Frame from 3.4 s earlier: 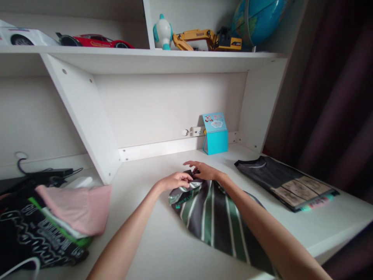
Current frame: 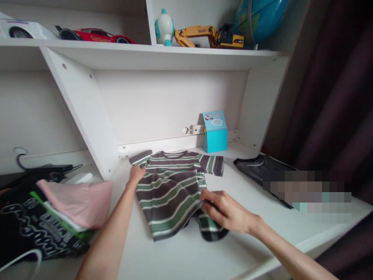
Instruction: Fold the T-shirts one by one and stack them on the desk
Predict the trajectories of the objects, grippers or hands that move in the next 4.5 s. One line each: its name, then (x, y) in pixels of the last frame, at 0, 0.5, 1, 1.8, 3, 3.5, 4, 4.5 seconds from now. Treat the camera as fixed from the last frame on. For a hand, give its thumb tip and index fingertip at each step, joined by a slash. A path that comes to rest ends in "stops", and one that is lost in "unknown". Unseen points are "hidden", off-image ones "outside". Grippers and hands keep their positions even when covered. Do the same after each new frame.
green and gray striped T-shirt: (175, 191) (184, 196) (189, 199) (190, 204) (188, 180) (176, 193) (174, 196) (178, 210)
left hand: (145, 168)/(140, 169) (161, 170)/(158, 165) (167, 191)/(163, 179) (168, 271)/(172, 274) (227, 201)/(229, 194) (216, 261)/(224, 256) (149, 170)/(150, 170) (155, 172)/(154, 172)
right hand: (203, 206)/(201, 209) (214, 192)/(207, 182) (222, 188)/(214, 179) (229, 195)/(222, 185) (171, 131)/(170, 131) (188, 185)/(180, 178) (201, 234)/(193, 232) (186, 178)/(187, 173)

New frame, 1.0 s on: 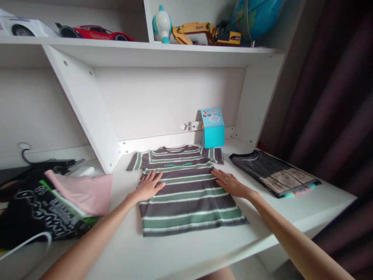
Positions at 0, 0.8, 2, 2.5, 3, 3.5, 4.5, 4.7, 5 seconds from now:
green and gray striped T-shirt: (185, 191) (186, 195) (185, 173) (173, 185) (172, 188) (176, 201) (176, 200) (176, 190) (176, 179)
left hand: (165, 184)/(162, 173) (164, 249)/(168, 252) (219, 190)/(222, 185) (205, 239)/(213, 237) (148, 165)/(149, 164) (154, 167)/(153, 166) unknown
right hand: (216, 181)/(210, 173) (223, 187)/(217, 178) (168, 127)/(168, 127) (184, 177)/(177, 171) (194, 217)/(186, 216) (183, 172)/(184, 167) (175, 167)/(176, 169) (188, 148)/(188, 148) (193, 139)/(192, 132)

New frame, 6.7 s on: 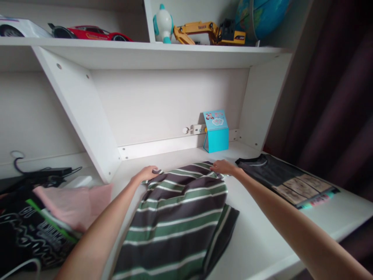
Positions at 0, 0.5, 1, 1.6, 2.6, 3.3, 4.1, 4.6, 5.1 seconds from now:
green and gray striped T-shirt: (178, 216) (177, 203) (178, 202) hidden (194, 205) (190, 211) (194, 209) (206, 208) (203, 206)
left hand: (159, 174)/(158, 171) (139, 164)/(128, 157) (168, 179)/(165, 171) unknown
right hand: (211, 169)/(211, 166) (214, 160)/(215, 155) (221, 183)/(218, 177) (229, 170)/(228, 172) (205, 159)/(206, 156) (178, 183)/(179, 173) outside/(142, 270) (201, 264)/(188, 252) (167, 279)/(157, 260)

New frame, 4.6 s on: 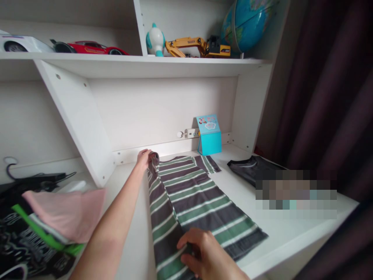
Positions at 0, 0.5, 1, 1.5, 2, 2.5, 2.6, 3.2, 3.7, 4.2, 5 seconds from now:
green and gray striped T-shirt: (195, 208) (194, 207) (190, 213) (190, 214) (181, 219) (179, 218) (175, 218) (175, 219) (175, 219) (173, 228) (171, 190)
left hand: (151, 152)/(150, 150) (163, 174)/(161, 169) (163, 175)/(160, 170) (159, 174)/(160, 167) (157, 171)/(155, 165) (158, 169)/(157, 163) (157, 169)/(156, 161) (172, 177)/(168, 170) (172, 260)/(175, 219) unknown
right hand: (188, 262)/(176, 251) outside/(146, 261) (208, 169)/(210, 167) (197, 157)/(200, 154) (176, 191)/(175, 185) (222, 239)/(210, 233) (215, 260)/(200, 251) (191, 234)/(183, 215) outside/(204, 247) (226, 257)/(215, 255) (182, 167)/(184, 165)

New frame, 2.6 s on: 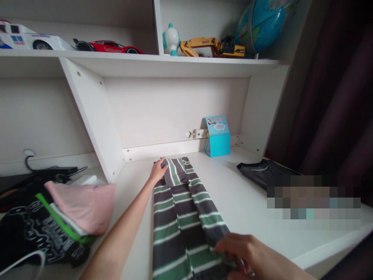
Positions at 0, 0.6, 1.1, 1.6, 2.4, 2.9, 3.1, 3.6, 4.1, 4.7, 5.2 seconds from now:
green and gray striped T-shirt: (186, 216) (187, 218) (187, 218) (188, 226) (179, 189) (180, 174) (175, 144) (178, 187) (193, 189) (199, 193) (262, 174)
left hand: (166, 167)/(164, 159) (180, 176)/(177, 169) (186, 258)/(186, 217) unknown
right hand: (232, 263)/(216, 252) (204, 234)/(194, 214) outside/(219, 248) (247, 260)/(233, 257) (191, 166)/(193, 164) (192, 151)/(193, 150) (193, 144)/(195, 142) (189, 181)/(184, 175) (202, 183)/(205, 182) (211, 181)/(212, 179) (272, 157)/(263, 154)

